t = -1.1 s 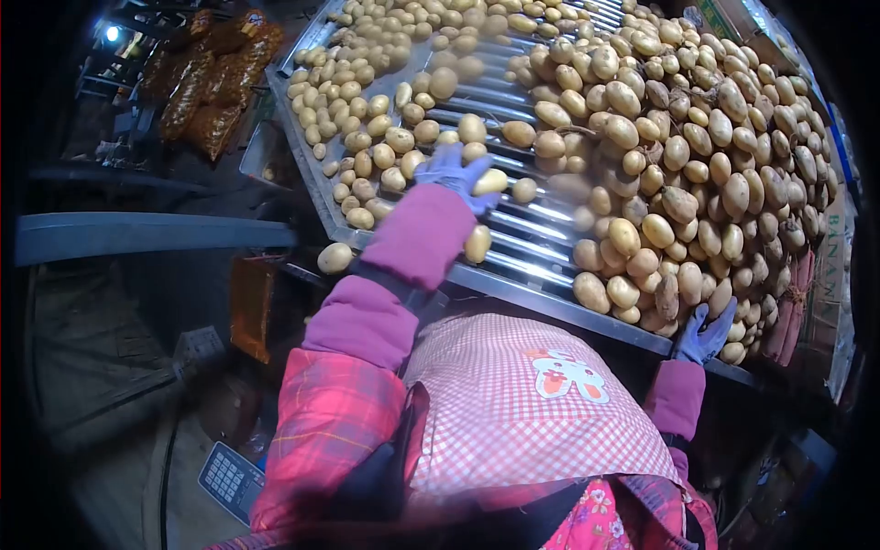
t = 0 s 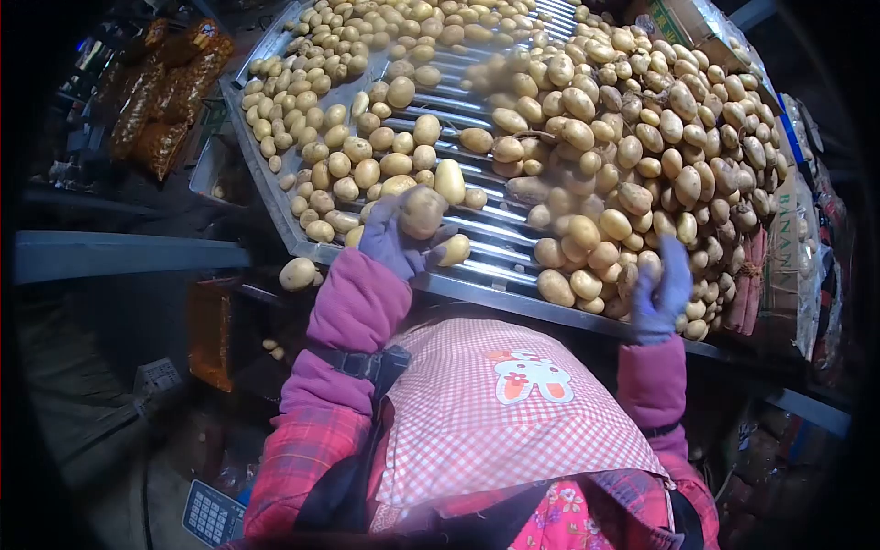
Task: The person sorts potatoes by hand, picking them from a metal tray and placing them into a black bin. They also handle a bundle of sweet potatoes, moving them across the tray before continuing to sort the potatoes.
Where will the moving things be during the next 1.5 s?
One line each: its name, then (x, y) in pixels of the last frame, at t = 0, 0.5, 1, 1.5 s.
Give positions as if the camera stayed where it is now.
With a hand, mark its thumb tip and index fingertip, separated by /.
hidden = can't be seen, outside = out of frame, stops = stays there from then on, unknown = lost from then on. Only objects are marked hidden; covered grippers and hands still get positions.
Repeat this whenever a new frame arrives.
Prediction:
round potato with a grey damaged patch: (421, 212) (391, 258) (388, 253) (454, 259)
long brown potato: (528, 190) (505, 194) (483, 199) (461, 205)
left hand: (389, 199)/(428, 190) (366, 255)/(381, 224) (359, 241)/(378, 218) (430, 198)/(468, 205)
right hand: (644, 262)/(665, 235) (519, 194)/(514, 171) (498, 183)/(504, 170) (546, 175)/(535, 159)

